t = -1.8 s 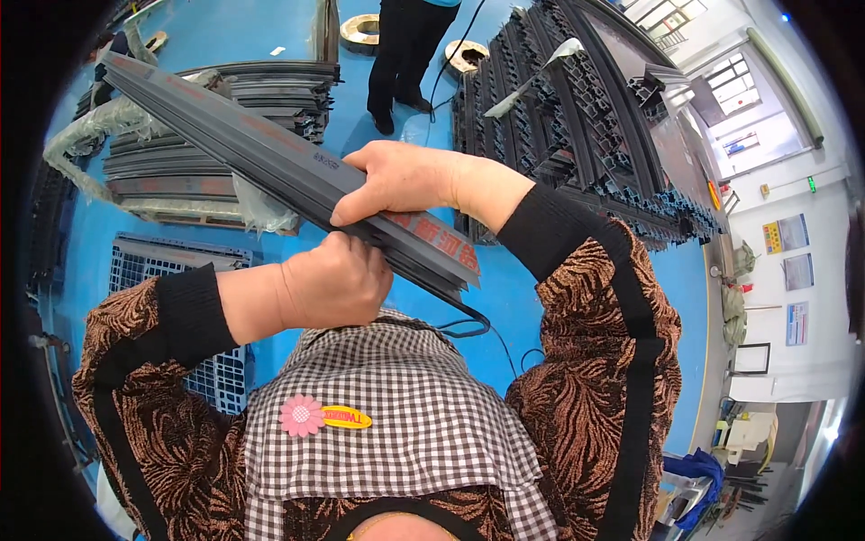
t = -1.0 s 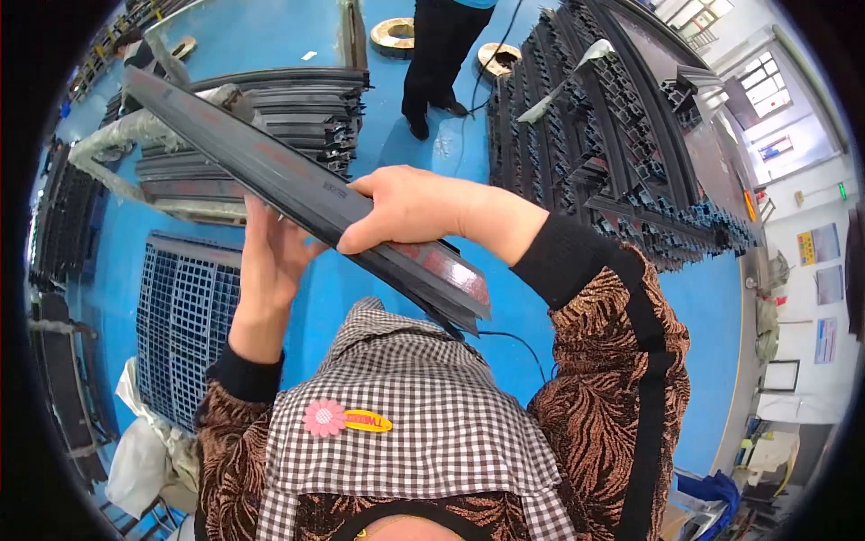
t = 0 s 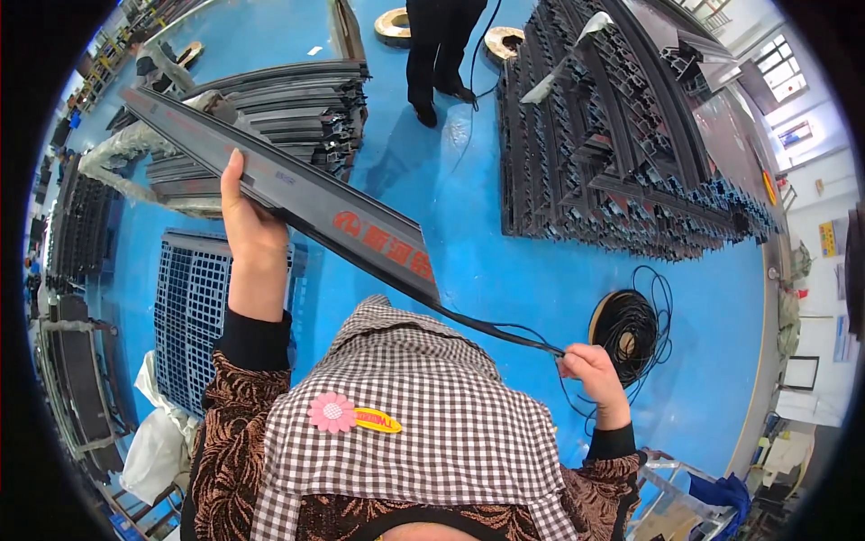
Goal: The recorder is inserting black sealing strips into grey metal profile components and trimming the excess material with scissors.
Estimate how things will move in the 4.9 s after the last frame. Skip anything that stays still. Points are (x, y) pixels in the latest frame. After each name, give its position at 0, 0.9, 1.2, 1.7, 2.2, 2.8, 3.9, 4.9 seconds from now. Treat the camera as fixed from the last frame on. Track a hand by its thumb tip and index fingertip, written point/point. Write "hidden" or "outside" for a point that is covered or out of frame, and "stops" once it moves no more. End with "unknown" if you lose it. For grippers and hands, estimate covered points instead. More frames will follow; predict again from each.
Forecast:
black rubber sealing strip: (473, 323) (453, 322) (443, 304) (454, 314) (449, 306) (454, 309) (452, 305) (450, 297)
right hand: (556, 363)/(556, 366) (460, 335)/(463, 326) (460, 327)/(459, 315) (458, 324)/(458, 310) (459, 320)/(459, 310) (463, 322)/(463, 311) (463, 317)/(459, 306) (461, 313)/(458, 302)

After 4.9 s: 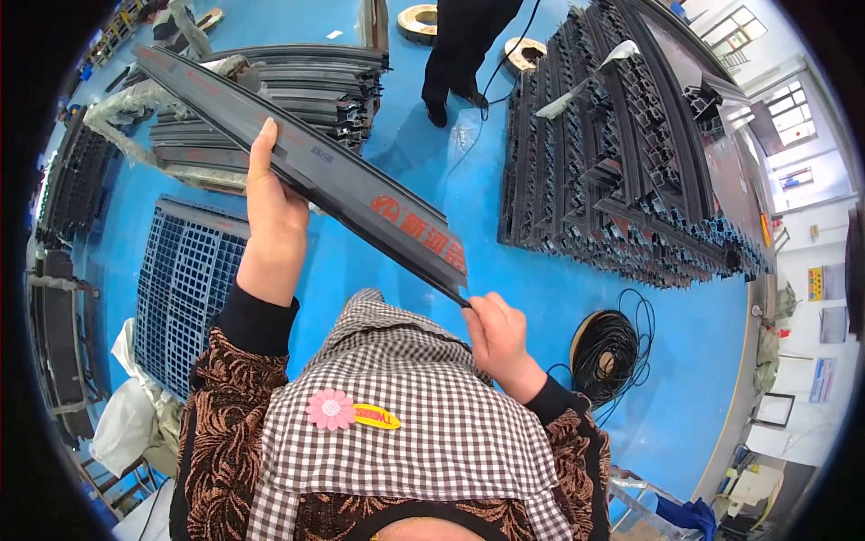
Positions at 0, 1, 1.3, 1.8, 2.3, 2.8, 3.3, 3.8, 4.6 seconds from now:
grey metal profile with red lettering: (308, 164) (302, 164) (300, 164) (268, 165) (289, 167) (301, 163) (292, 160) (274, 148) (303, 157)
black rubber sealing strip: (459, 300) (455, 299) (450, 312) (450, 388) (469, 312) (450, 299) (442, 304) (459, 309) (458, 297)
left hand: (267, 126)/(287, 127) (264, 126)/(282, 128) (261, 128)/(273, 126) (244, 123)/(254, 130) (255, 128)/(270, 124) (262, 130)/(283, 127) (258, 131)/(278, 130) (267, 134)/(286, 136) (265, 123)/(282, 124)
right hand: (468, 317)/(468, 306) (456, 310)/(458, 300) (465, 322)/(467, 316) (698, 471)/(701, 468) (555, 324)/(554, 299) (457, 310)/(457, 296) (455, 317)/(451, 310) (471, 317)/(461, 322) (468, 307)/(457, 309)

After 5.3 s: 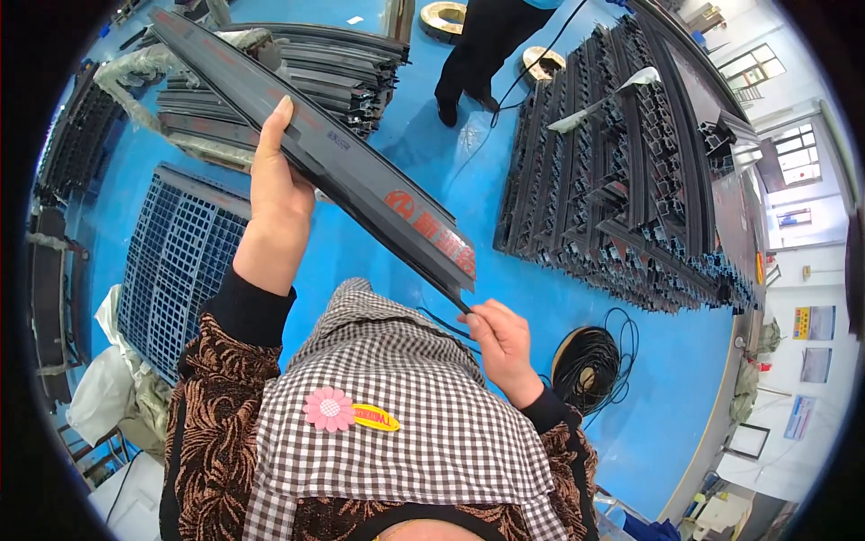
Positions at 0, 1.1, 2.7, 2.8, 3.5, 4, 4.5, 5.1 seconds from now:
grey metal profile with red lettering: (318, 143) (321, 136) (309, 143) (309, 142) (311, 140) (292, 125) (292, 120) (306, 139)
right hand: (470, 322)/(462, 317) (469, 313)/(467, 310) (455, 312)/(454, 303) (455, 313)/(455, 303) (461, 320)/(462, 306) (467, 323)/(462, 313) (464, 307)/(464, 300) (453, 310)/(455, 299)

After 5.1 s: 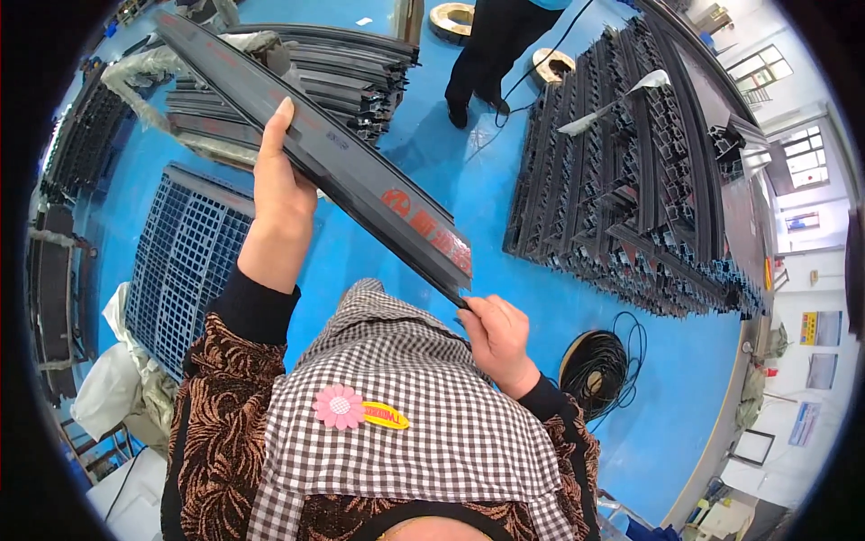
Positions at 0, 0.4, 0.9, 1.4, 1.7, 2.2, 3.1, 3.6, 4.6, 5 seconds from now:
grey metal profile with red lettering: (315, 142) (314, 144) (312, 144) (314, 144) (319, 141) (317, 139) (315, 145) (294, 144) (282, 124) (290, 130)
black rubber sealing strip: (458, 303) (462, 310) (450, 304) (450, 300) (466, 301) (454, 293) (456, 305) (453, 318) (466, 308) (465, 320)
left hand: (285, 104)/(304, 109) (282, 107)/(299, 108) (283, 106)/(300, 107) (281, 109)/(298, 110) (283, 105)/(300, 106) (288, 108)/(304, 110) (281, 112)/(302, 115) (280, 120)/(298, 120) (272, 131)/(267, 153) (248, 119)/(244, 140)
right hand: (462, 314)/(464, 303) (461, 323)/(461, 310) (455, 316)/(456, 302) (456, 311)/(453, 296) (471, 315)/(464, 313) (456, 291)/(450, 293) (458, 315)/(457, 310) (474, 246)/(475, 200) (377, 223)/(376, 153) (361, 215)/(359, 162)

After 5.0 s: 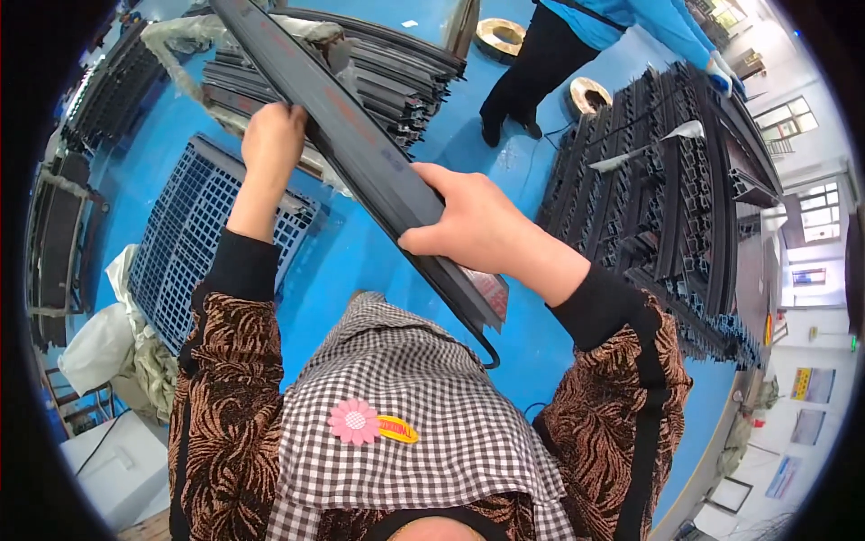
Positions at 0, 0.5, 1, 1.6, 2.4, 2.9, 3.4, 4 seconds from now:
grey metal profile with red lettering: (345, 135) (319, 110) (311, 89) (297, 67) (307, 61) (307, 61) (308, 57) (313, 107)
black rubber sealing strip: (487, 346) (490, 335) (490, 329) (441, 268) (404, 236) (392, 245) (397, 244) (430, 302)
left hand: (297, 112)/(289, 133) (296, 102)/(288, 117) (286, 81)/(282, 97) (285, 74)/(284, 89) (312, 84)/(310, 99) (313, 94)/(313, 108) (318, 95)/(318, 108) (303, 94)/(331, 100)
right hand: (415, 240)/(414, 183) (424, 247)/(415, 188) (430, 245)/(425, 184) (439, 254)/(433, 204) (440, 270)/(445, 231) (436, 282)/(450, 244) (436, 283)/(451, 243) (444, 271)/(439, 212)

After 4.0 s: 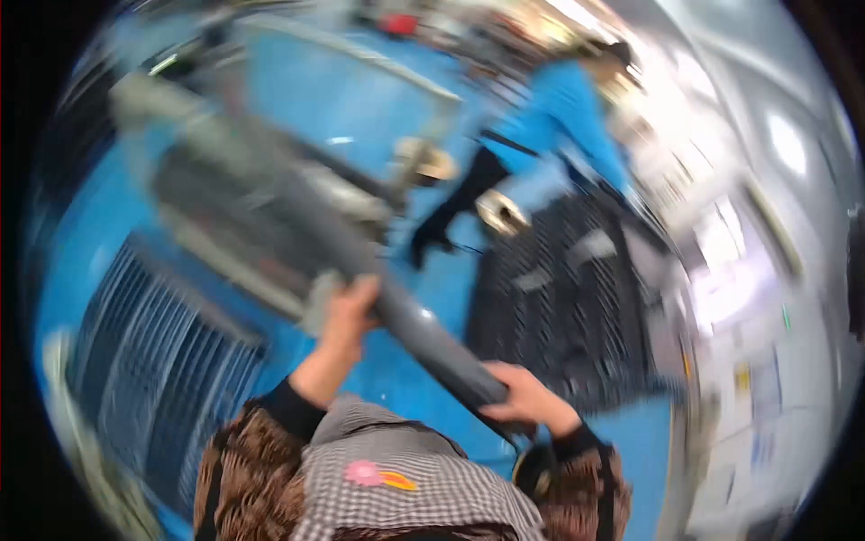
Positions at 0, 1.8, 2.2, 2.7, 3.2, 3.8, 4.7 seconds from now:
grey metal profile with red lettering: (372, 284) (518, 325) (544, 314) (451, 360) (355, 365) (343, 388) (325, 444)
black rubber sealing strip: (503, 436) (574, 397) (607, 389) (565, 434) (537, 426) (523, 420) (502, 418)
scissors with yellow and red handles: hidden (699, 367) (692, 370) (659, 423) (552, 464) (542, 443) (557, 416)
left hand: (374, 275)/(386, 278) (554, 291)/(527, 256) (616, 283)/(587, 258) (509, 314)/(469, 274) (311, 372)/(267, 317) (295, 401)/(258, 365) (291, 451)/(273, 429)
right hand: (491, 413)/(479, 374) (681, 369)/(680, 363) (695, 379)/(698, 368) (623, 443)/(621, 420) (534, 480)/(525, 467) (525, 460)/(520, 444) (519, 431)/(512, 406)

